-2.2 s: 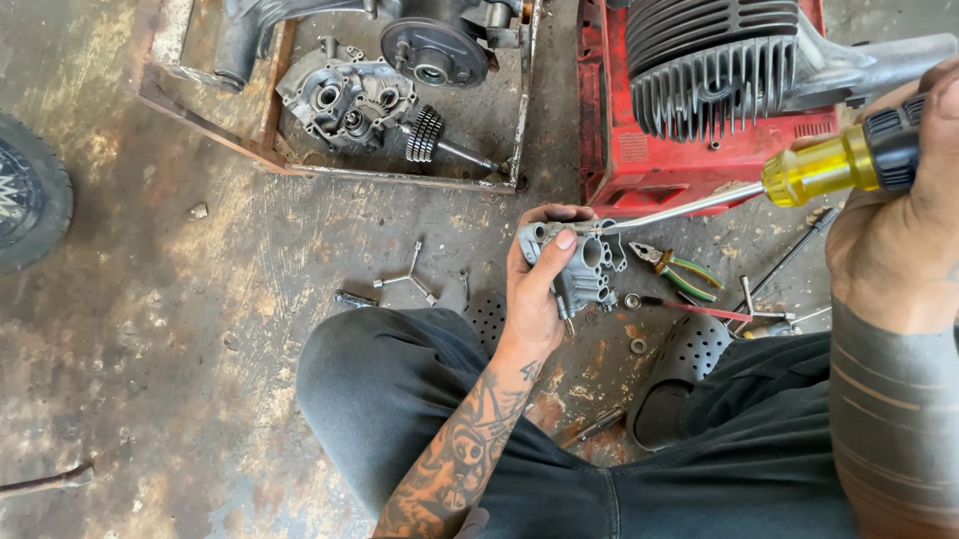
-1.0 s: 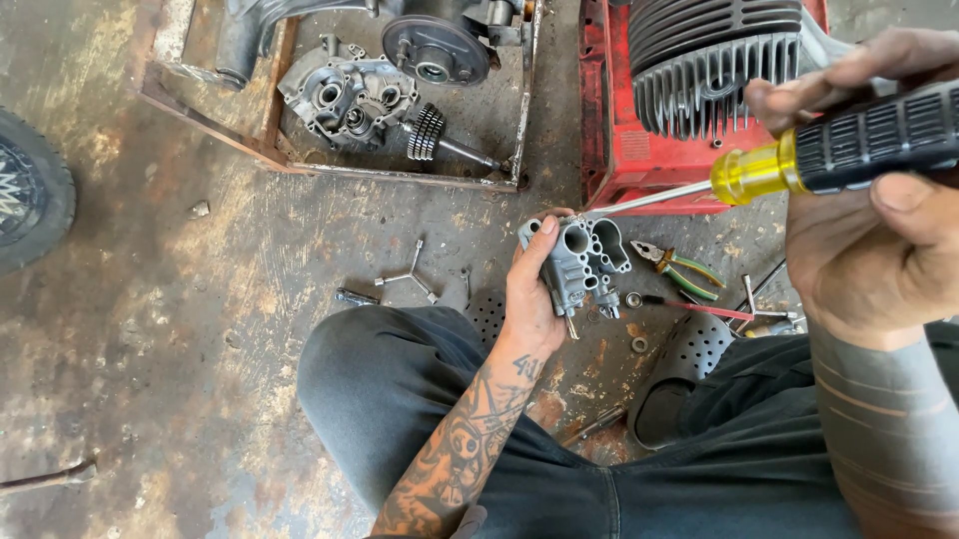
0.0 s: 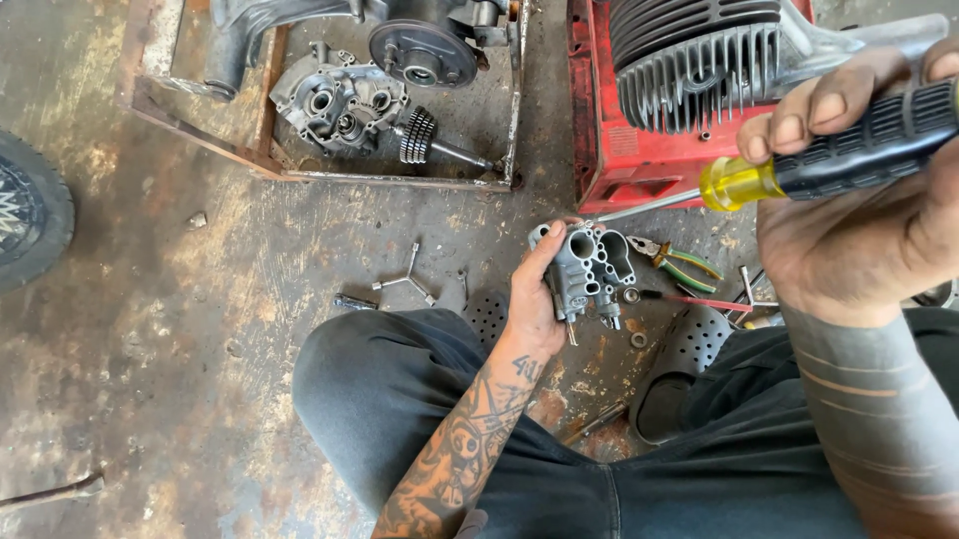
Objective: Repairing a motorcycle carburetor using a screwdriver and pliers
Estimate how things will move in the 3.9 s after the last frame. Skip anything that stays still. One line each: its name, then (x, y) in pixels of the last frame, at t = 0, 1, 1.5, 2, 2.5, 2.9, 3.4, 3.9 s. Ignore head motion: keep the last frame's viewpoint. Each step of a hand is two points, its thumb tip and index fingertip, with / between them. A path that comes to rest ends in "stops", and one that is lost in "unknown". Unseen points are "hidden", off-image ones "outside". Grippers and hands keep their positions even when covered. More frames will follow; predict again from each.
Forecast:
yellow and black screwdriver: (742, 183) (815, 151) (650, 213) (644, 219) (641, 224) (644, 216) (634, 227) (635, 217)
right hand: (851, 164)/(851, 133) (916, 132)/(898, 148) (605, 228)/(618, 213) (609, 237)/(610, 214) (611, 240)/(599, 206) (611, 226)/(614, 205) (616, 235)/(588, 206) (604, 227)/(607, 212)

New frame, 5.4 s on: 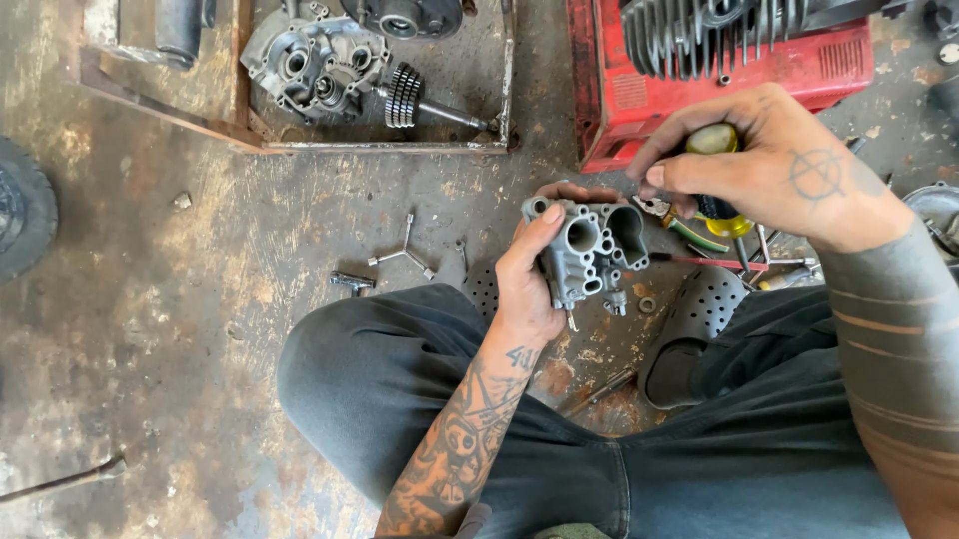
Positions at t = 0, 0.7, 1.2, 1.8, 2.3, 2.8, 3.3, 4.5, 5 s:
grey metal carburetor body: (587, 252) (612, 283) (603, 286) (601, 287) (608, 281) (608, 279) (600, 263) (544, 222) (520, 214)
yellow and black screwdriver: (725, 214) (697, 193) (677, 248) (672, 261) (674, 227) (665, 221) (672, 186) (638, 209) (597, 239)
left hand: (555, 212)/(580, 195) (578, 253)/(610, 230) (585, 261)/(612, 210) (582, 244)/(613, 206) (597, 241)/(622, 219) (587, 233)/(610, 204) (566, 223)/(590, 204) (491, 188)/(518, 201) (439, 172)/(498, 178)
right hand: (660, 182)/(635, 179) (645, 224)/(634, 216) (655, 289)/(633, 260) (654, 289)/(656, 274) (658, 276)/(628, 256) (647, 264)/(628, 245) (631, 218)/(616, 209) (626, 214)/(631, 214) (568, 276)/(544, 224)

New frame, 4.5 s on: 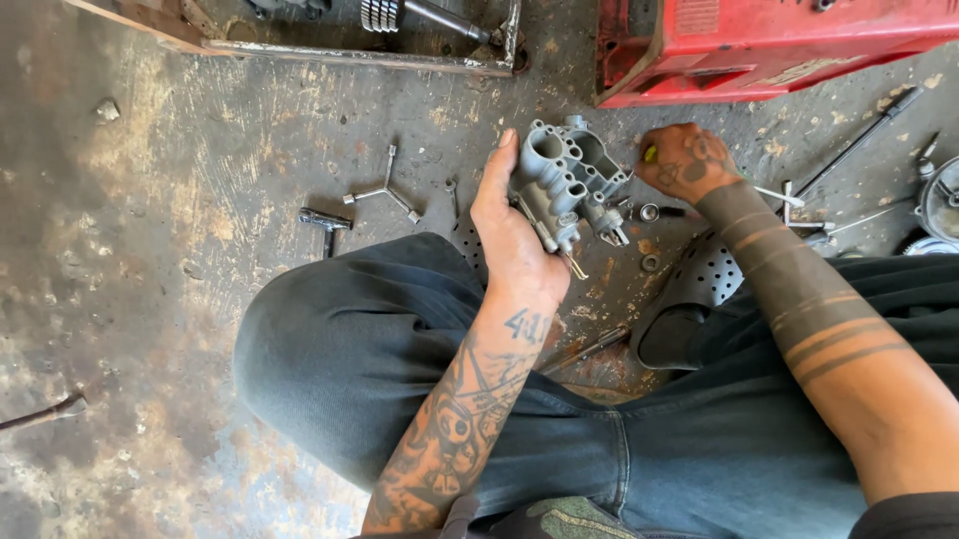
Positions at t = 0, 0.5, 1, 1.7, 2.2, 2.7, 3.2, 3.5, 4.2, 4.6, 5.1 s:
grey metal carburetor body: (566, 180) (542, 171) (544, 163) (627, 183) (624, 184) (626, 182) (640, 187) (640, 187) (603, 172) stops
yellow and black screwdriver: (652, 154) (628, 202) (649, 240) (769, 259) outside outside outside outside (875, 249) (877, 322) (901, 338)
left hand: (503, 134)/(535, 151) (442, 114)/(516, 123) (441, 134)/(501, 95) (665, 248)/(581, 137) (618, 217)/(596, 162) (632, 208)/(603, 174) (654, 213)/(616, 174) (658, 212)/(617, 178) (623, 187)/(586, 175) (618, 190)/(579, 176) (603, 187)/(585, 177)
right hand: (638, 160)/(643, 160) (593, 246)/(563, 180) (588, 237)/(578, 160) (667, 220)/(698, 161) outside unknown

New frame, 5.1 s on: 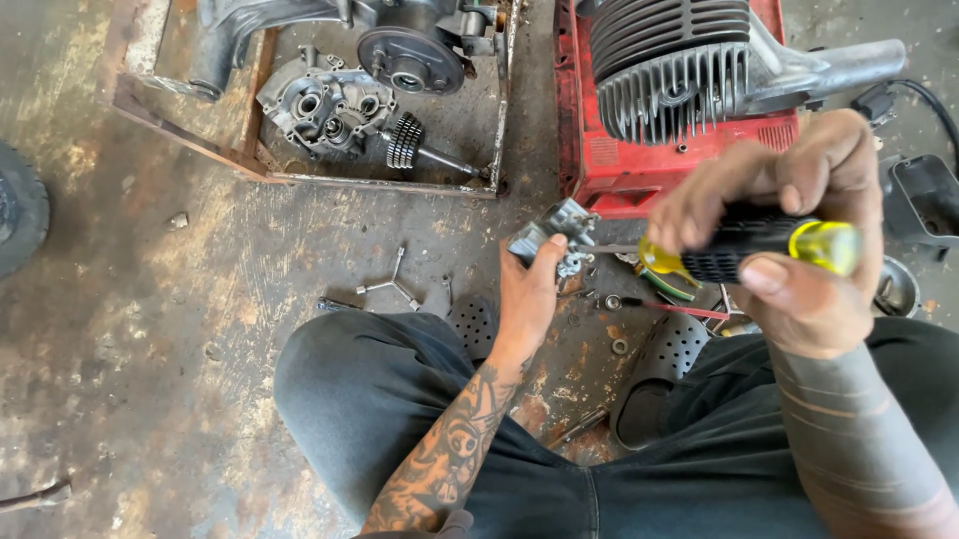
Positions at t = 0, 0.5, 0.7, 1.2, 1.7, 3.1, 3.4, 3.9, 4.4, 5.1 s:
yellow and black screwdriver: (668, 252) (634, 222) (639, 224) (635, 213) (639, 216) (637, 206) (643, 205) (642, 204) (634, 205) (649, 199)
right hand: (751, 265)/(809, 192) (766, 217)/(760, 139) (798, 203)/(792, 152) (758, 198)/(775, 121) (732, 208)/(780, 119) (696, 184)/(761, 110) (761, 185)/(776, 95) (741, 182)/(774, 107) (694, 187)/(767, 113) (773, 182)/(762, 98)

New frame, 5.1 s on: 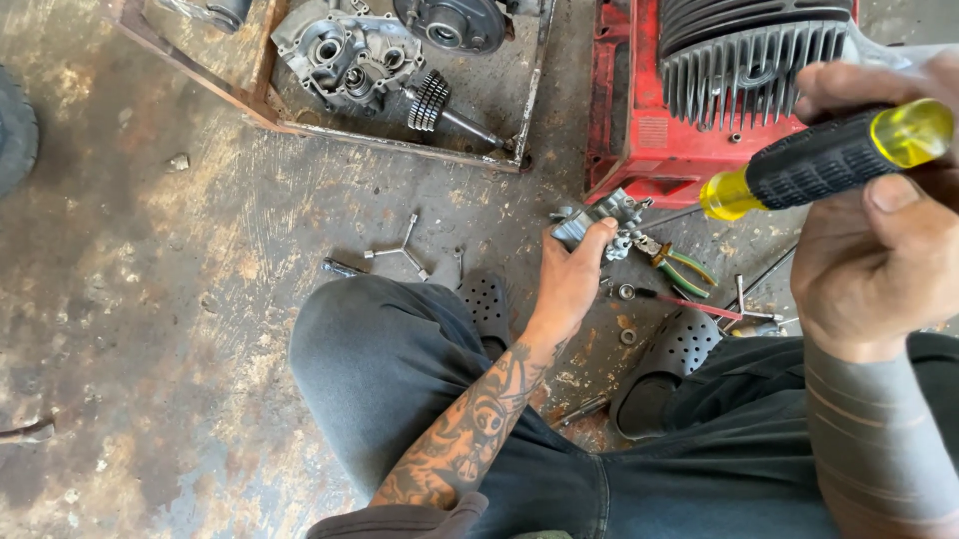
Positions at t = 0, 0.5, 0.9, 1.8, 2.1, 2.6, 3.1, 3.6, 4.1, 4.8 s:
yellow and black screwdriver: (730, 195) (709, 203) (719, 208) (716, 205) (719, 200) (724, 196) (714, 199) (719, 194) (729, 191) (724, 198)
right hand: (891, 191)/(896, 90) (834, 194)/(893, 100) (871, 201)/(903, 108) (851, 192)/(884, 117) (872, 180)/(897, 89) (843, 174)/(904, 86) (795, 189)/(885, 102) (840, 163)/(893, 75) (905, 162)/(891, 71) (841, 169)/(894, 87)

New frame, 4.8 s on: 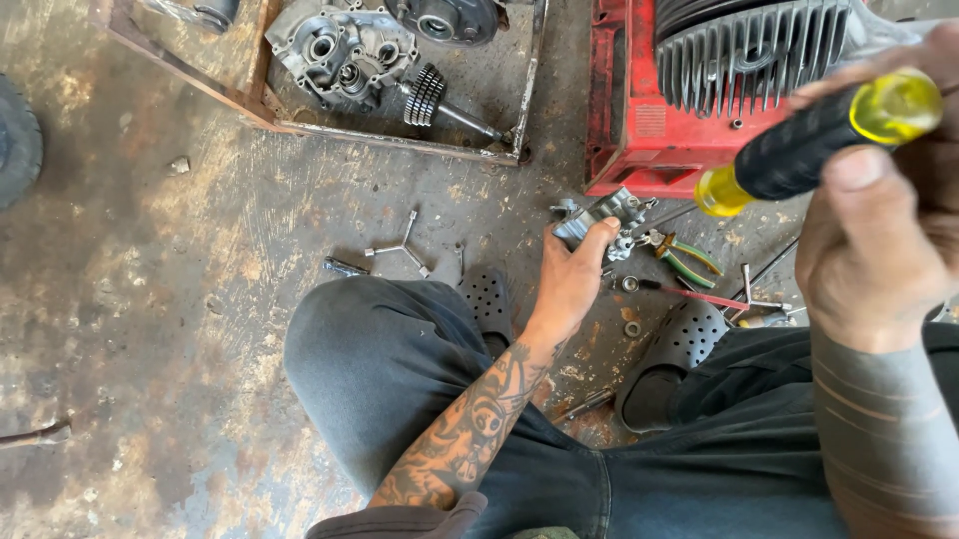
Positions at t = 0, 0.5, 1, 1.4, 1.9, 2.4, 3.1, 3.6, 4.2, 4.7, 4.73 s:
grey metal carburetor body: (604, 220) (605, 219) (596, 208) (595, 206) (581, 205) (556, 219) (550, 213) (560, 207) stops
yellow and black screwdriver: (724, 190) (738, 177) (761, 203) (691, 231) (708, 222) (653, 223) (617, 224) (701, 240) (719, 184) (709, 182) (709, 183)
left hand: (609, 224)/(593, 229) (608, 224)/(594, 230) (616, 225)/(579, 210) (613, 221)/(577, 208) (598, 218)/(567, 212) (546, 198)/(558, 226) (545, 197)/(556, 224) (553, 203)/(565, 217) (573, 213)/(567, 223) (576, 211)/(568, 218) (575, 212)/(575, 220)
right hand: (848, 159)/(907, 69) (937, 127)/(903, 50) (708, 206)/(714, 204) (647, 234)/(655, 231) (665, 223)/(669, 210) (625, 255)/(639, 261) (608, 235)/(610, 227) (705, 206)/(660, 146) (861, 114)/(888, 48) (830, 114)/(846, 63) (829, 114)/(843, 64)

